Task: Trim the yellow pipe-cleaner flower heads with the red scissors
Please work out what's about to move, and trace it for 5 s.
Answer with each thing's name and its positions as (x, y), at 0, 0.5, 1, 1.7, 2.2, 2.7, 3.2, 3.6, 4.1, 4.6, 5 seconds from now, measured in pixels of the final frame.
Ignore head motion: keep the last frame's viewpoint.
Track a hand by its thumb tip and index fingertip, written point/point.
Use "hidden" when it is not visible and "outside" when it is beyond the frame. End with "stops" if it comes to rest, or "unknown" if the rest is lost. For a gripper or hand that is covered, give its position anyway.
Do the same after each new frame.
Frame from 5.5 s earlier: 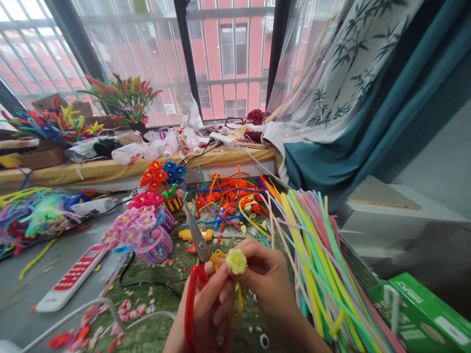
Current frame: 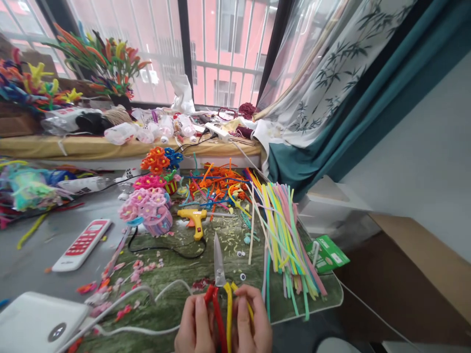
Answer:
red and yellow scissors: (221, 287) (240, 275) (290, 256) (289, 252) (285, 267) stops
cream pipe cleaner: (252, 224) (252, 224) (252, 224) (252, 224) (256, 218) (257, 218) (253, 222) (252, 223) (241, 249) (231, 258) (256, 249)
left hand: (208, 294)/(212, 305) (229, 287)/(231, 287) (249, 266)/(254, 270) (249, 251)/(253, 259) (252, 250)/(256, 257) (246, 247)/(247, 251) (207, 250)/(208, 246) (202, 257)/(195, 241) (253, 275)/(257, 246) (213, 275)/(214, 249) (161, 276)/(156, 254)
right hand: (244, 297)/(233, 295) (254, 278)/(242, 291) (306, 265)/(300, 270) (302, 261)/(298, 253) (276, 239)/(270, 233) (266, 199)/(258, 207) (275, 194)/(266, 198) (283, 207)/(277, 209) (268, 256)/(259, 256) (274, 263)/(269, 265) (299, 246)/(293, 244)

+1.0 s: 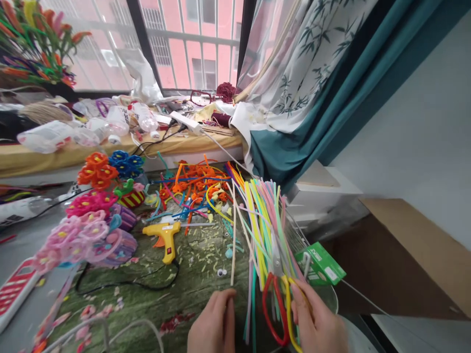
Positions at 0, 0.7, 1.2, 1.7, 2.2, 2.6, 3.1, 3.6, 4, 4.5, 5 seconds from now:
red and yellow scissors: (277, 276) (277, 270) (271, 299) stops
cream pipe cleaner: (235, 233) (235, 233) (240, 226) (238, 229) (232, 238) (230, 243) (214, 286) (202, 298) (236, 275) (235, 265) (252, 250)
left hand: (228, 300)/(237, 298) (231, 270)/(236, 280) (235, 271)/(239, 279) (221, 279)/(225, 281) (167, 297)/(171, 289) (153, 319)/(146, 293) (223, 342)/(226, 301) (166, 352)/(170, 305) outside/(90, 322) (94, 352)/(86, 322) (179, 335)/(173, 295)
right hand: (295, 289)/(290, 288) (291, 281)/(287, 269) (261, 258)/(253, 250) (245, 210)/(238, 219) (252, 211)/(242, 213) (260, 236)/(254, 235) (236, 332)/(229, 317) (249, 334)/(244, 326) (285, 292)/(276, 281) (280, 287)/(270, 278) (279, 299)/(276, 282)

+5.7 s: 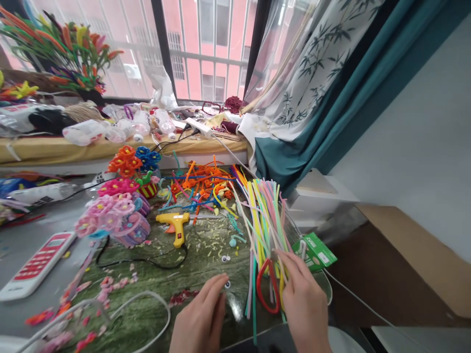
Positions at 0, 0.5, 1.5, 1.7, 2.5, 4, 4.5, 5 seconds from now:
cream pipe cleaner: (244, 216) (239, 200) (224, 266) (221, 263) (241, 256) (259, 214) (266, 221) (266, 221)
left hand: (222, 300)/(228, 283) (213, 309)/(222, 294) (206, 315)/(199, 271) (170, 308)/(160, 271) (164, 301)/(180, 293) unknown
right hand: (294, 275)/(276, 255) (238, 205)/(242, 203) (213, 282)/(214, 281) (205, 280)/(209, 276) (226, 259)/(228, 261) (259, 231)/(259, 228) (238, 241)/(234, 239) (235, 247)/(232, 247)

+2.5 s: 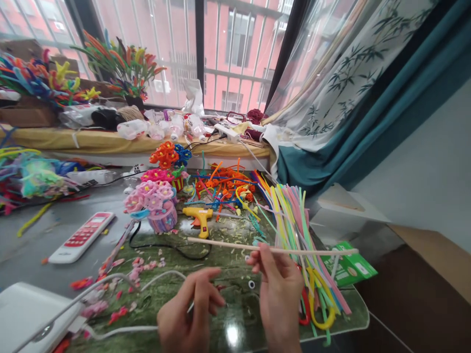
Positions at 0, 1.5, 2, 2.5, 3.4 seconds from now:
cream pipe cleaner: (272, 250) (283, 216) (292, 224) stops
right hand: (263, 246)/(262, 251) (286, 232)/(285, 230) (264, 239)/(259, 237) (264, 242)/(259, 243) (285, 241)/(281, 241)

